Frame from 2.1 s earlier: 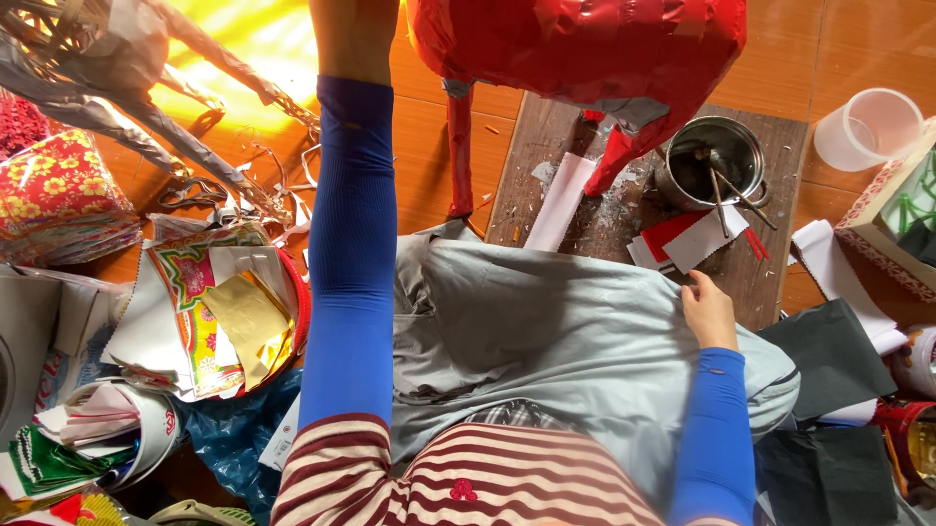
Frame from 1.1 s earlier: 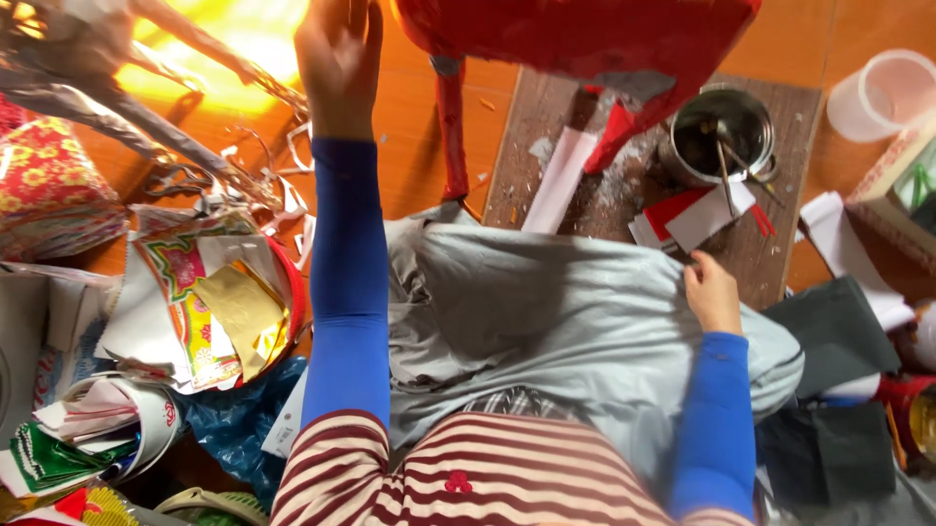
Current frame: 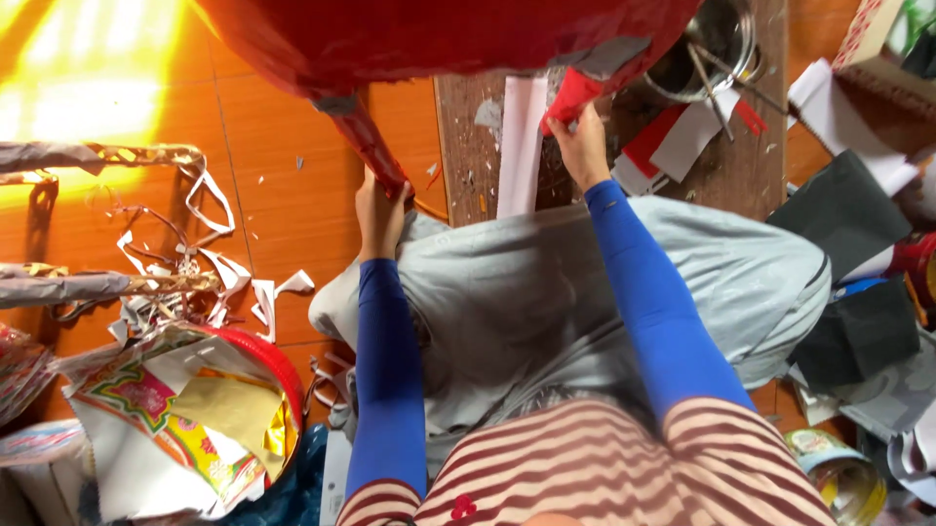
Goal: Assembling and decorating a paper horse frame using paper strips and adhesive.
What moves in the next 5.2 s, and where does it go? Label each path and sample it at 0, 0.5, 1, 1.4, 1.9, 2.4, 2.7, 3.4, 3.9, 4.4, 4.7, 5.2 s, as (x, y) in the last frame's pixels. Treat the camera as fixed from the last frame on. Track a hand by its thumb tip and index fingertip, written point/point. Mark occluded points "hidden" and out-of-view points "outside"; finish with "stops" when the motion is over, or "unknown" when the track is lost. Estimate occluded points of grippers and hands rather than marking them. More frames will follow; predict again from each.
red paper horse: (453, 37) (586, 3) outside outside outside stops
bunch of paper scraps: (183, 297) (183, 297) (183, 297) (183, 297) (183, 297) (183, 297) (183, 297) (95, 317) (102, 311) (152, 303) (184, 297) (194, 295)
left hand: (405, 181)/(388, 159) (389, 166)/(360, 141) (273, 87)/(242, 64) (261, 171)/(220, 156) (300, 303)/(309, 299) (222, 283)/(187, 297) (201, 264)/(151, 281) (113, 273)/(78, 304) (149, 269)/(118, 269) (237, 252)/(183, 269) (296, 270)/(239, 281) (240, 273)/(194, 293)
right hand: (547, 117)/(559, 104) (542, 115)/(548, 92) (495, 110)/(492, 106) (514, 130)/(479, 128) (452, 409)/(433, 408) (448, 369)/(445, 380) (454, 367)/(451, 379) (452, 364)/(451, 377) (442, 371)/(441, 384) stops

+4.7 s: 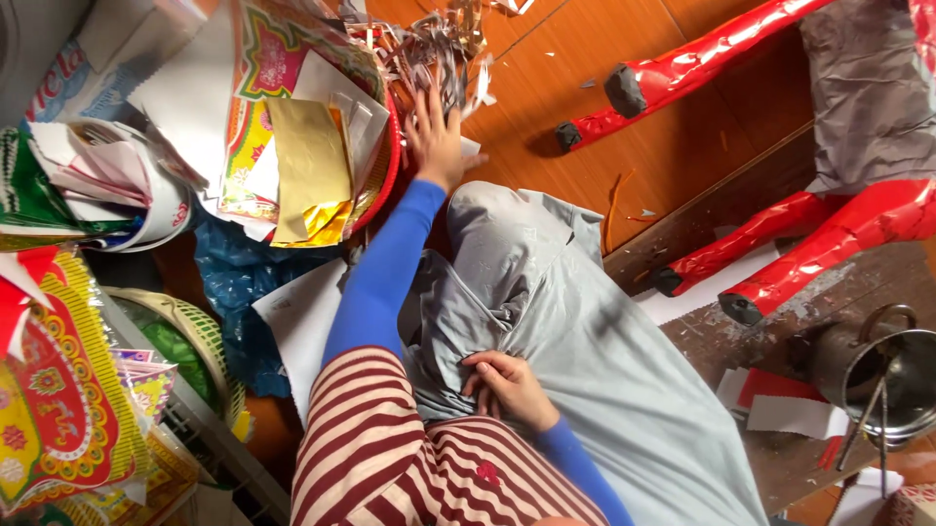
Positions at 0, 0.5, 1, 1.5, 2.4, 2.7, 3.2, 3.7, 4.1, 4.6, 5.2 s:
bunch of paper scraps: (439, 73) (450, 86) (446, 62) (462, 43) (733, 428) (729, 422) (708, 397) (737, 408) (728, 381) (742, 408) (723, 429)
left hand: (485, 157)/(454, 107) (465, 107)/(428, 69) (449, 73)/(440, 61) (462, 7)/(432, 32) (721, 395)/(723, 373) (715, 387)/(720, 376) (672, 376)/(680, 335) (624, 218)/(631, 211) (607, 182)/(600, 179) (476, 116)/(469, 69) (656, 405)/(676, 394)
right hand: (482, 365)/(465, 364) (485, 363)/(467, 361) (487, 361)/(468, 360) (475, 360)/(457, 359) (643, 399)/(751, 389) (681, 388)/(738, 386) (672, 399)/(712, 372) (715, 384)/(737, 375) (712, 367)/(733, 357) (722, 381)/(750, 372) (718, 425)/(755, 444)

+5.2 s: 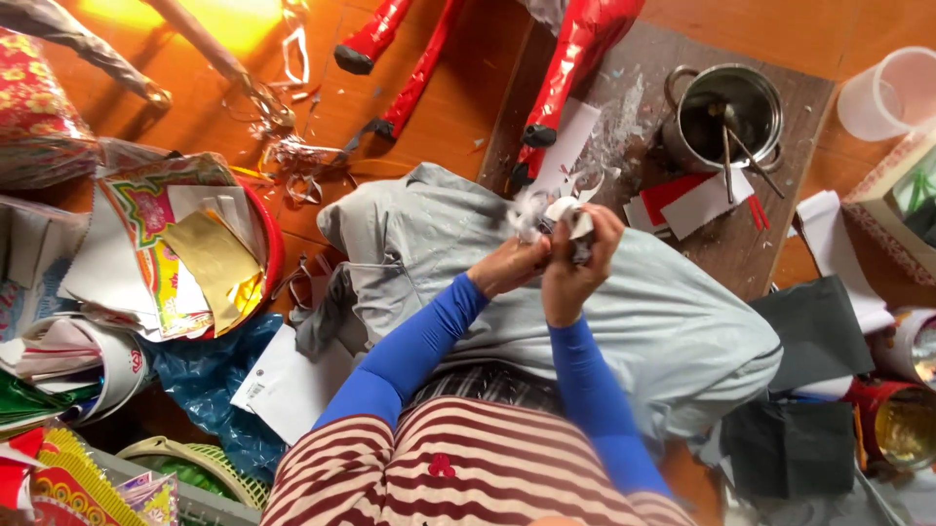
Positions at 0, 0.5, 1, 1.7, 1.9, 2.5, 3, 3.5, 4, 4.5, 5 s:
red paper horse: (563, 29) (563, 29) (563, 29) (563, 29) (563, 29) (563, 29) (563, 29) (563, 29) (563, 29) (496, 16) (496, 88)
bunch of paper scraps: (556, 219) (523, 217) (523, 249) (541, 226) (542, 227) (465, 189) (480, 211) (415, 131) (417, 152) (413, 150) (446, 153)
left hand: (550, 253)/(573, 236) (534, 229)/(535, 201) (523, 272)/(529, 255) (548, 225)/(563, 192) (551, 226)/(556, 206) (486, 173)/(470, 174) (485, 182)/(480, 193) (415, 98)/(421, 111) (419, 121)/(417, 144) (399, 114)/(411, 130) (439, 139)/(439, 126)
right hand: (561, 222)/(586, 210) (513, 253)/(531, 204) (519, 238)/(521, 213) (560, 223)/(548, 209) (556, 217)/(572, 181) (522, 247)/(517, 247) (601, 222)/(590, 221) (832, 406)/(884, 406) (535, 171)/(566, 114) (604, 148)/(634, 118) (657, 262)/(670, 215)

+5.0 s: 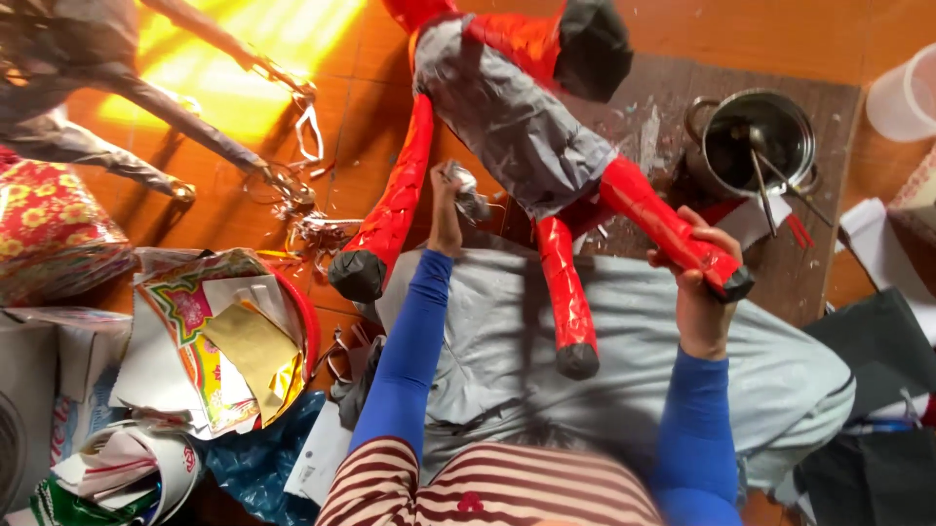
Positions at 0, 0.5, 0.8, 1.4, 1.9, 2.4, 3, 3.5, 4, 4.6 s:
red paper horse: (505, 124) (522, 111) (538, 111) (612, 97) (669, 90) (677, 90) (649, 88) (567, 110) (477, 226) (504, 219)
bunch of paper scraps: (462, 190) (517, 167) (540, 174) (583, 201) hidden hidden hidden hidden hidden hidden
left hand: (454, 178)/(452, 165) (518, 178)/(515, 145) (537, 185)/(547, 146) (570, 207)/(590, 185) (577, 176)/(586, 160) (568, 178)/(570, 173) (552, 174)/(587, 108) (430, 153)/(389, 123) (517, 249)/(509, 225) (305, 173)/(299, 160)
right hand: (697, 279)/(702, 226) (697, 268)/(701, 216) (697, 259)/(702, 212) (690, 252)/(692, 210) (687, 240)/(692, 203) (685, 244)/(686, 204) (683, 251)/(684, 208) (676, 262)/(683, 209) (810, 219)/(805, 180) (801, 213)/(803, 175)

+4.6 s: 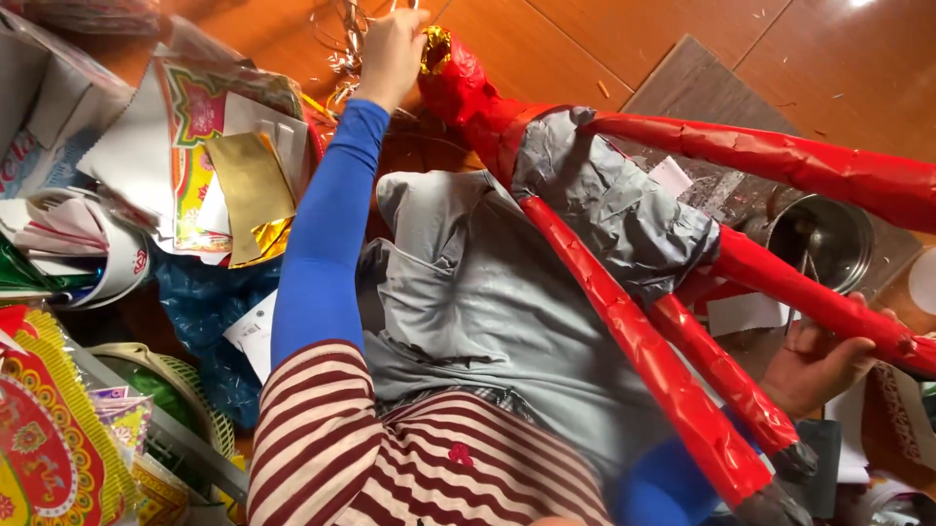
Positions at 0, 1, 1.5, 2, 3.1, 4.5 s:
red paper horse: (614, 202) (620, 205) (620, 203) (618, 203) (651, 111) outside
left hand: (425, 32)/(426, 14) (440, 39)/(454, 7) (427, 46)/(434, 25) (436, 44)/(419, 16) (555, 137)/(593, 86) (611, 325)/(628, 312)
right hand: (870, 345)/(887, 313) (878, 354)/(885, 323) (868, 355)/(879, 329) (870, 355)/(881, 328) (860, 353)/(902, 314) (702, 371)/(714, 370)

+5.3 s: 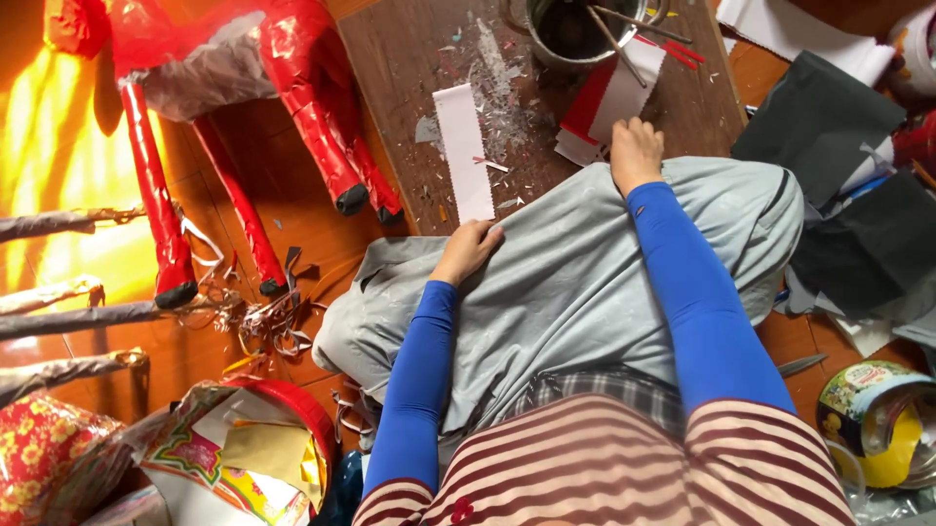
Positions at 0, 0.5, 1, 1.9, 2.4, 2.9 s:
red paper piece with white back: (626, 88) (626, 88) (626, 88) (546, 156) (487, 170) (494, 172)
left hand: (500, 228)/(496, 226) (503, 234)/(497, 231) (504, 232)/(498, 224) (483, 199)/(496, 191) (455, 186)/(460, 177) (476, 198)/(484, 185)
right hand: (623, 135)/(619, 130) (629, 130)/(633, 124) (609, 143)/(618, 121) (524, 189)/(520, 186) (490, 202)/(493, 201) (494, 155)/(492, 152)

